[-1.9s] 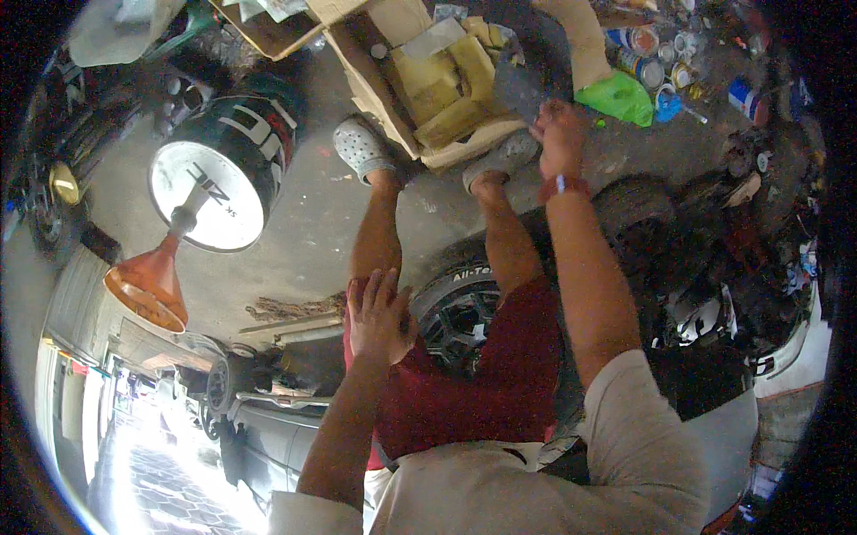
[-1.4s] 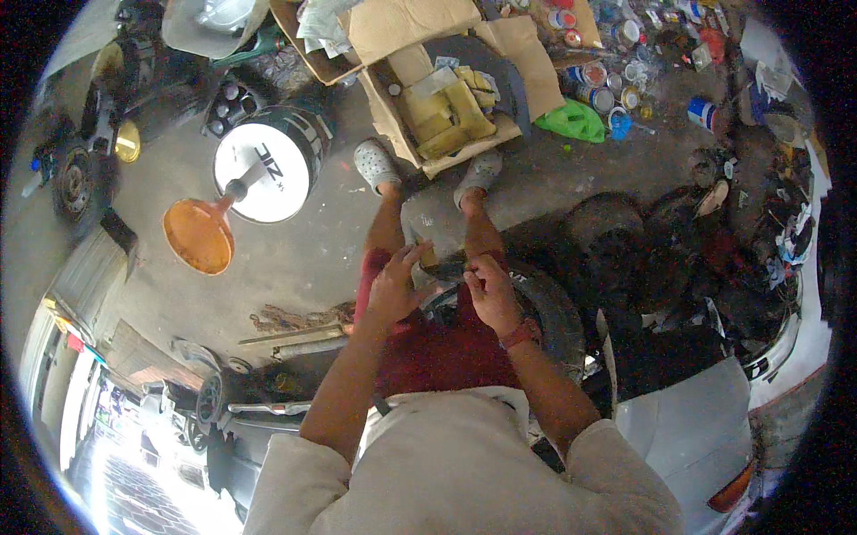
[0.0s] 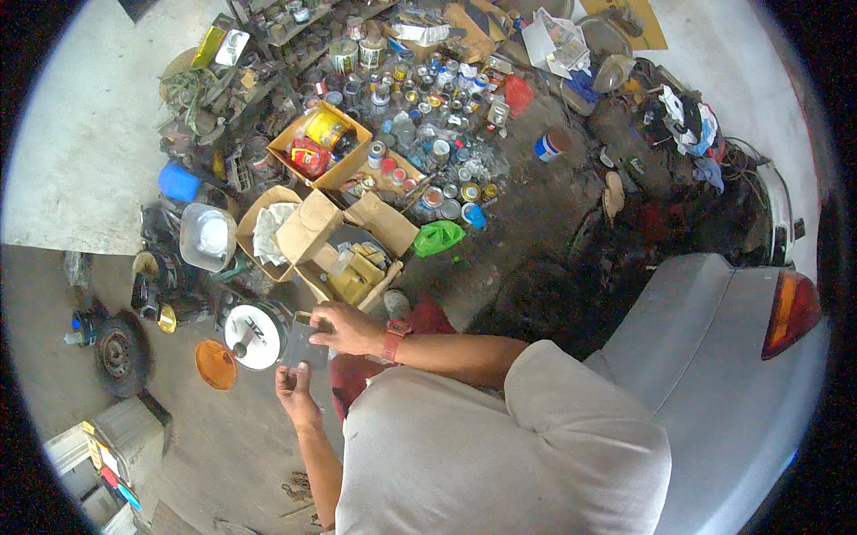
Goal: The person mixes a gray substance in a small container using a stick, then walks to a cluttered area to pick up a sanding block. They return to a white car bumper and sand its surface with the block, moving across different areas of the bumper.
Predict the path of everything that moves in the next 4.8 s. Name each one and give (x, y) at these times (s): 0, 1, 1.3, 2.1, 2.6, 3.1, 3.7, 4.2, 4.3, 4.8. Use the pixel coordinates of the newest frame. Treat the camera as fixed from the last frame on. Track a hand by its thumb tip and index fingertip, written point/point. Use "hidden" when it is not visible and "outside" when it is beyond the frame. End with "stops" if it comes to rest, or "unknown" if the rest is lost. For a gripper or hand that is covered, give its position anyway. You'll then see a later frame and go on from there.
dark gray sandpaper sheet: (305, 346) (211, 496) (205, 501) outside outside outside outside outside outside hidden
left hand: (303, 365)/(293, 372) (218, 502)/(219, 504) (215, 512)/(217, 511) outside outside outside outside outside outside unknown
right hand: (313, 339)/(318, 326) (201, 486)/(199, 482) (193, 492)/(190, 488) outside/(171, 534) outside outside outside unknown

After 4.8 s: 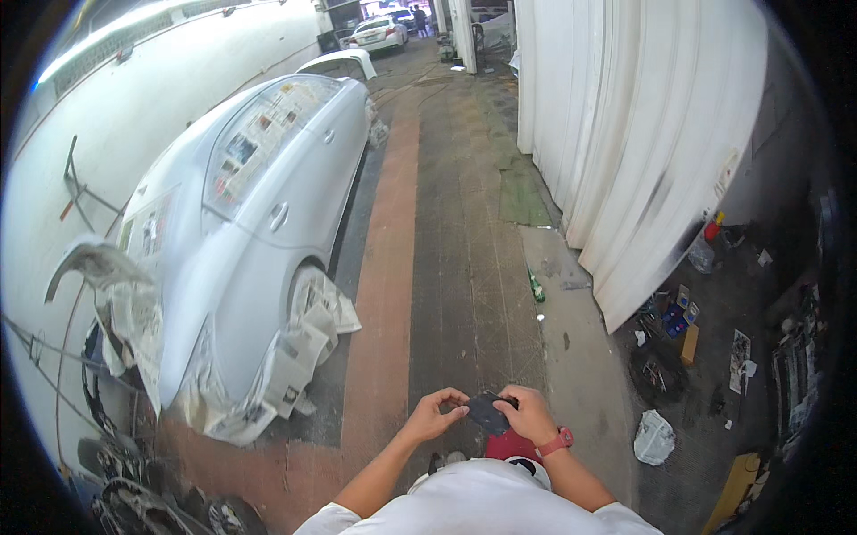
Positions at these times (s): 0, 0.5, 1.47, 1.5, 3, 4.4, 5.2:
dark gray sandpaper sheet: (489, 412) (464, 225) (445, 107) (443, 105) (404, 60) (360, 56) (357, 72)
left hand: (468, 410)/(467, 403) (451, 237)/(449, 234) (440, 111)/(440, 111) (440, 109)/(439, 109) (404, 65)/(402, 65) (357, 86)/(358, 91) (322, 79)/(321, 82)
right hand: (495, 406)/(499, 402) (474, 214)/(476, 215) (451, 106)/(454, 106) (450, 103)/(452, 103) (408, 56)/(407, 54) (361, 57)/(357, 55) (356, 72)/(356, 72)

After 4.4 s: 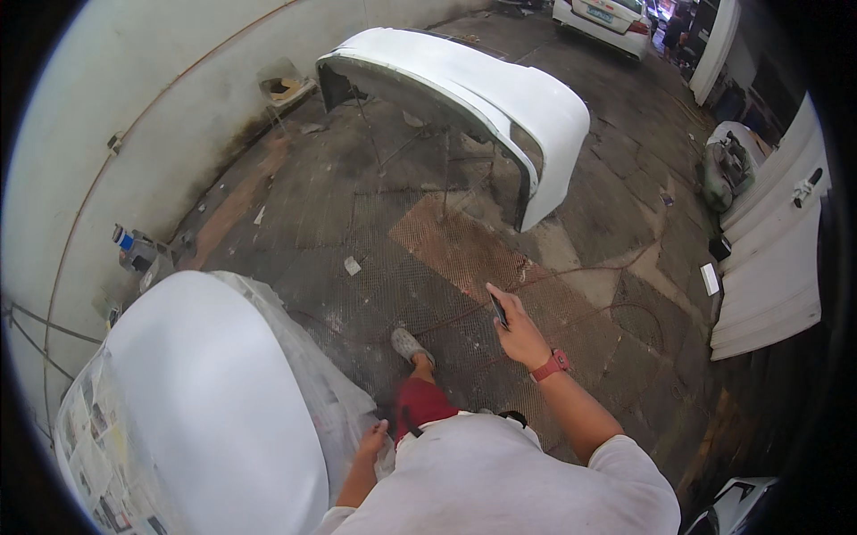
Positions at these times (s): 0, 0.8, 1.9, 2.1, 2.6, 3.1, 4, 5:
dark gray sandpaper sheet: (499, 310) (480, 232) hidden hidden (410, 57) (359, 39) (349, 59) (347, 61)
left hand: (385, 419)/(385, 423) (331, 194)/(329, 197) (368, 44)/(384, 33) (362, 47)/(374, 37) (315, 60)/(314, 59) (332, 73)/(339, 61) stops
right hand: (498, 320)/(492, 285) (474, 237)/(481, 222) (378, 206)/(387, 220) (360, 208)/(371, 221) (413, 53)/(426, 49) (358, 42)/(360, 35) (343, 64)/(350, 59) (344, 62)/(349, 60)

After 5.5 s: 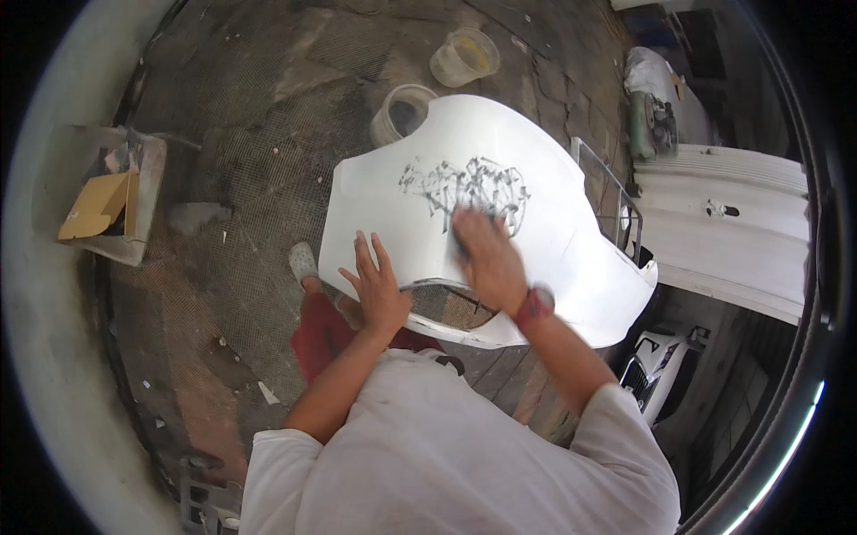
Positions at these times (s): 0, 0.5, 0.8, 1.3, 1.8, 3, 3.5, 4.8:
dark gray sandpaper sheet: (469, 238) (529, 187) (515, 202) (496, 275) (524, 194) (450, 215) hidden (414, 125)
left hand: (404, 287)/(378, 235) (403, 293)/(383, 237) (400, 287)/(378, 233) (442, 327)/(419, 240) (522, 218)/(546, 177) (452, 242)/(463, 198) (414, 172)/(401, 159) (425, 114)/(424, 123)
right hand: (459, 259)/(460, 215) (507, 192)/(523, 161) (495, 215)/(511, 180) (478, 289)/(496, 257) (493, 299)/(459, 285) (500, 311)/(480, 293) (507, 307)/(487, 292) (503, 319)/(483, 298)

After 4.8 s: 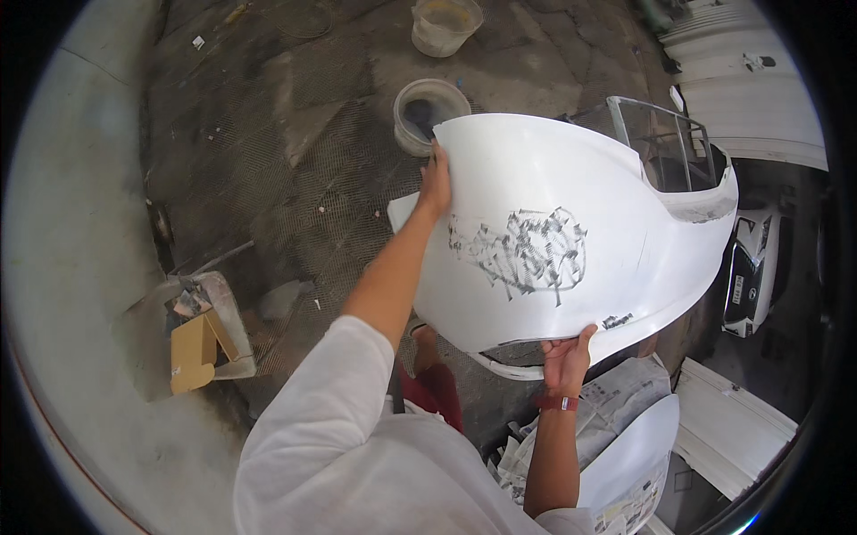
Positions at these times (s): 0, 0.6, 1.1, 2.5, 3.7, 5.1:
dark gray sandpaper sheet: (434, 155) (479, 208) (543, 290) (595, 293) (572, 309) (522, 416)
left hand: (438, 145)/(443, 141) (463, 135)/(443, 121) (551, 304)/(558, 247) (574, 317)/(611, 297) (551, 327)/(590, 319) (510, 417)/(516, 392)
right hand: (594, 328)/(572, 311) (584, 321)/(557, 305) (547, 398)/(555, 386) (557, 365)/(518, 334) (570, 371)/(521, 339) (502, 425)/(526, 392)

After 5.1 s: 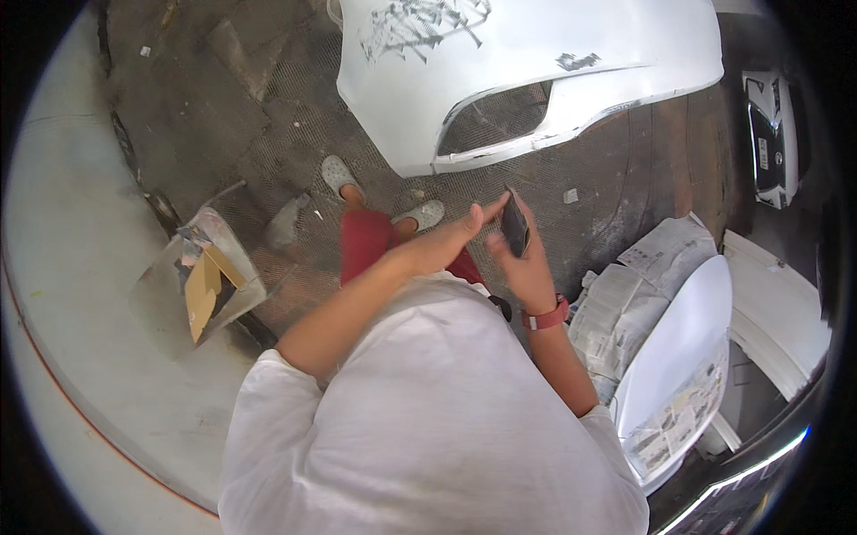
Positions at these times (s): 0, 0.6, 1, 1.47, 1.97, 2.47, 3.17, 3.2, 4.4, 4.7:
dark gray sandpaper sheet: (514, 225) (505, 163) (476, 179) (482, 160) (459, 162) (507, 161) (537, 170) (556, 162) (525, 98) (335, 35)
left hand: (479, 205)/(500, 199) (465, 168)/(458, 153) (464, 169)/(460, 153) (427, 155)/(458, 171) (415, 148)/(454, 157) (412, 151)/(446, 162) (410, 156)/(447, 167) (409, 158)/(446, 167) (321, 197)/(314, 183) (196, 198)/(201, 209)
right hand: (489, 239)/(511, 194) (508, 177)/(486, 141) (485, 188)/(457, 153) (512, 183)/(464, 169) (491, 187)/(467, 171) (536, 174)/(494, 146) (541, 189)/(550, 137) (554, 182)/(567, 130) (526, 97)/(531, 68) (322, 36)/(344, 13)

